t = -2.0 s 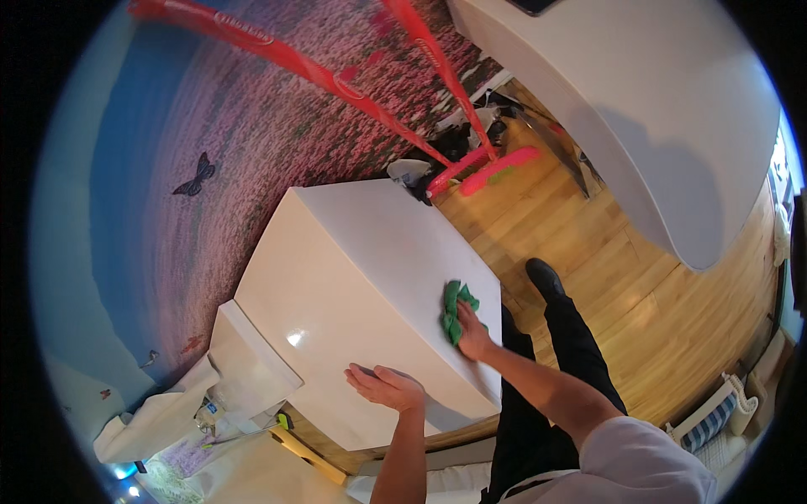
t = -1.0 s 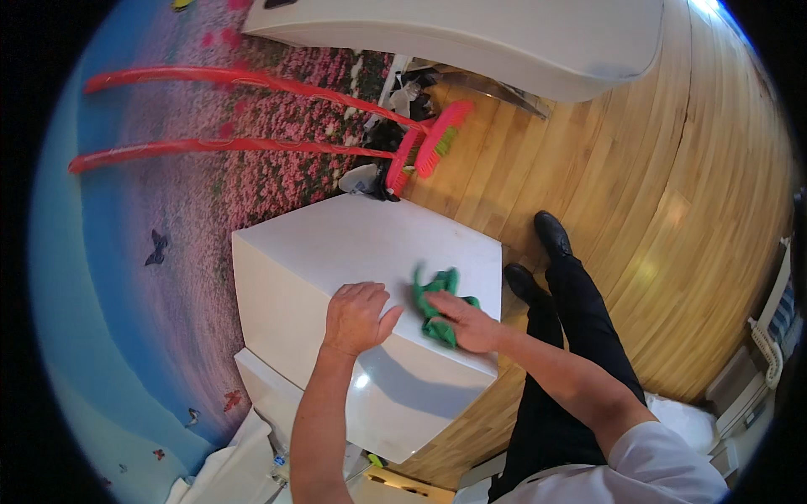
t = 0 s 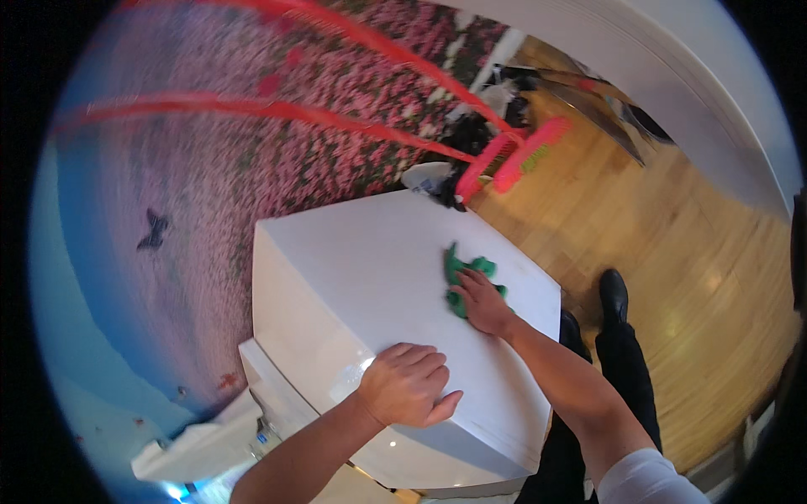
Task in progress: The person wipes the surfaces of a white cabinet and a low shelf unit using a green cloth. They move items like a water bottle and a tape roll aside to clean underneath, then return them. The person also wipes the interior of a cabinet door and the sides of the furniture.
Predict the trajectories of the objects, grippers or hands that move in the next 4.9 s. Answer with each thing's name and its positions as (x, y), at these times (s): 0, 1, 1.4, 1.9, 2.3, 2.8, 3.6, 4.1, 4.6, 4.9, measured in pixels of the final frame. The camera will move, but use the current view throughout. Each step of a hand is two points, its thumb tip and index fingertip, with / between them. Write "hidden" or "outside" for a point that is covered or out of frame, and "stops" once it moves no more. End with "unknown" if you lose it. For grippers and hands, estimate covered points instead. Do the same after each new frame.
green cloth: (467, 277) (511, 316) (372, 219) (522, 287) (408, 262) (530, 273) (492, 299) (499, 400) (527, 381) (491, 397)
left hand: (448, 393)/(436, 378) (458, 393)/(431, 390) (454, 397)/(432, 387) (454, 391)/(429, 388) (451, 392)/(426, 391) (437, 391)/(421, 384) (437, 374)/(429, 375) (430, 373)/(423, 373) (430, 370)/(424, 370) (434, 366)/(426, 366)
right hand: (459, 295)/(453, 287) (510, 330)/(505, 309) (367, 237)/(362, 221) (514, 296)/(508, 283) (411, 293)/(408, 266) (515, 271)/(520, 271) (475, 325)/(471, 313) (483, 426)/(478, 395) (508, 393)/(507, 377) (450, 430)/(454, 393)

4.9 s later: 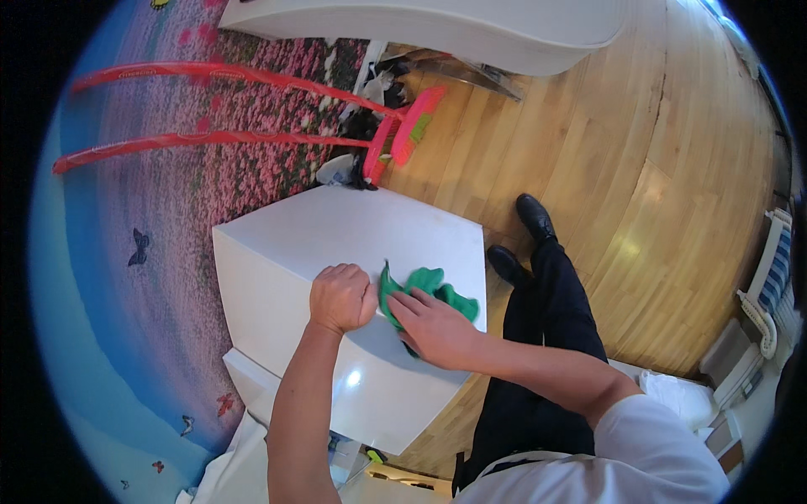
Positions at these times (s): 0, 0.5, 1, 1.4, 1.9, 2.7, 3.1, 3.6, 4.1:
green cloth: (422, 299) (443, 311) (451, 226) (480, 239) (483, 289) (456, 356) (473, 325) (452, 369) (443, 362)
left hand: (368, 287)/(361, 289) (366, 287)/(365, 286) (364, 299)/(360, 293) (362, 299)/(358, 295) (368, 278)/(367, 281) (356, 299)/(327, 280) (378, 375)/(350, 360) stops
right hand: (400, 337)/(392, 305) (435, 330)/(428, 305) (433, 230)/(438, 228) (468, 233)/(474, 238) (480, 283)/(472, 285) (436, 382)/(449, 358) (481, 334)/(492, 304) (456, 370)/(461, 352) (441, 361)/(437, 355)

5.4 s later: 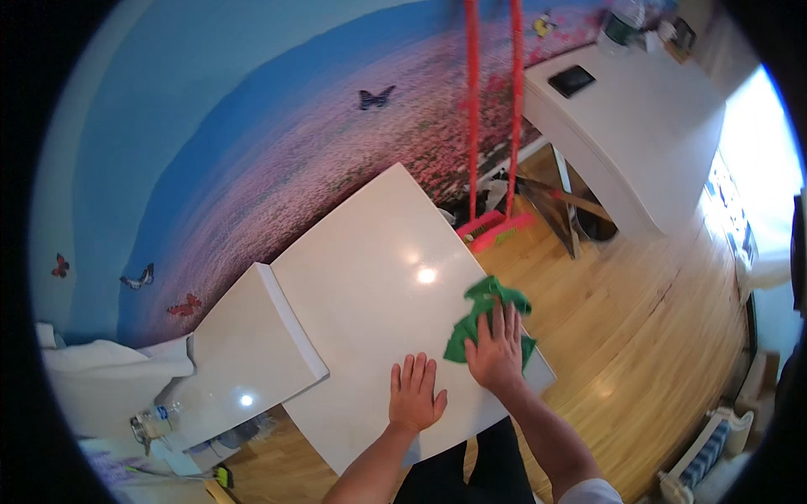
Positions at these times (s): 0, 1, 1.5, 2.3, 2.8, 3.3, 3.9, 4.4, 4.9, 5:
green cloth: (489, 320) (380, 326) (314, 272) (471, 310) (355, 392) (364, 433) (534, 303) (419, 355) (428, 290) (390, 267)
left hand: (441, 393)/(431, 363) (452, 391)/(440, 362) (452, 392)/(443, 365) (441, 389)/(434, 373) (360, 473)/(354, 469) (343, 471)/(329, 463) (333, 422)/(310, 424) (330, 427)/(305, 431) (340, 426)/(312, 430) (341, 427)/(312, 431)
right hand: (468, 343)/(484, 315) (398, 349)/(379, 325) (315, 308)/(305, 276) (465, 341)/(472, 306) (339, 417)/(340, 390) (381, 462)/(369, 442) (534, 315)/(551, 292) (405, 389)/(400, 360) (410, 319)/(407, 284) (369, 283)/(367, 249)

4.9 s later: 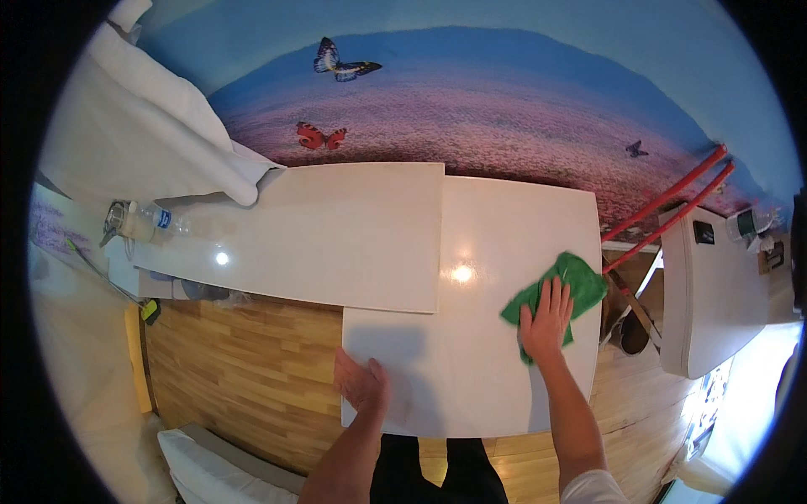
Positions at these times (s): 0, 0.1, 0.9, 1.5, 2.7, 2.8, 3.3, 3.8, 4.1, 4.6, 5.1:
green cloth: (556, 299) (540, 260) (482, 277) (354, 194) (416, 281) (432, 276) (422, 321) (319, 325) (368, 377) (461, 422) (466, 420)
left hand: (372, 362)/(337, 348) (371, 363)/(336, 349) (381, 365)/(343, 351) (396, 367)/(358, 352) (258, 251)/(244, 237) (256, 251)/(242, 237) (253, 252)/(241, 238) (254, 236)/(243, 227) (254, 229)/(242, 219) (447, 393)/(472, 375) (521, 412)/(548, 399)
right hand: (522, 310)/(543, 282) (511, 259)/(531, 232) (484, 283)/(485, 259) (329, 203)/(345, 169) (398, 320)/(400, 287) (417, 319)/(425, 285) (389, 316)/(424, 320) (324, 336)/(344, 316) (341, 387)/(356, 376) (448, 420)/(464, 424) (464, 420)/(471, 413)

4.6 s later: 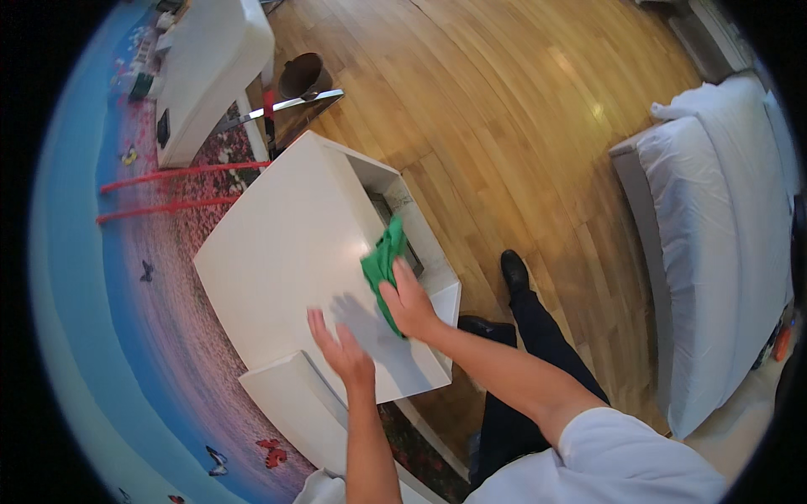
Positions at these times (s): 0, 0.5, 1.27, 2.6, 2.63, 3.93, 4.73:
green cloth: (387, 270) (393, 255) (428, 323) (447, 303) (448, 300) (443, 296) (453, 288)
left hand: (339, 326)/(317, 311) (335, 220)/(309, 203) (327, 216)/(300, 202) (443, 338)/(437, 330) (449, 334)/(443, 327) (445, 330)/(445, 322) (402, 252)/(397, 218)
right hand: (386, 290)/(393, 259) (383, 268)/(388, 249) (418, 343)/(419, 320) (435, 310)/(448, 306) (437, 307)/(450, 303) (437, 312)/(436, 309) (449, 272)/(437, 275)

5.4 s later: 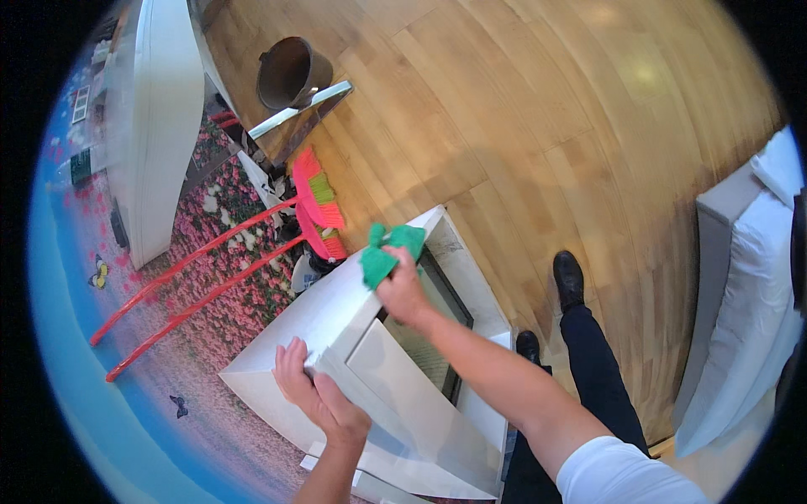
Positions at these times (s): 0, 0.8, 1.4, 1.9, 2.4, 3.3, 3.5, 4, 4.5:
green cloth: (390, 253) (401, 282) (538, 389) (594, 450) outside (552, 494) (527, 477) (447, 419) (437, 419)
left hand: (320, 375)/(299, 345) (321, 379)/(298, 349) (314, 342)/(275, 321) (506, 481)/(485, 478) outside/(500, 493) (531, 492)/(538, 489) (513, 477)/(515, 470) (422, 426)/(420, 406) (436, 427)/(433, 411)
right hand: (370, 271)/(381, 250) (403, 252)/(364, 267) (556, 387)/(536, 372) (606, 444)/(592, 432) outside outside (439, 477)/(409, 477) (429, 461)/(399, 456) (421, 460)/(395, 449)

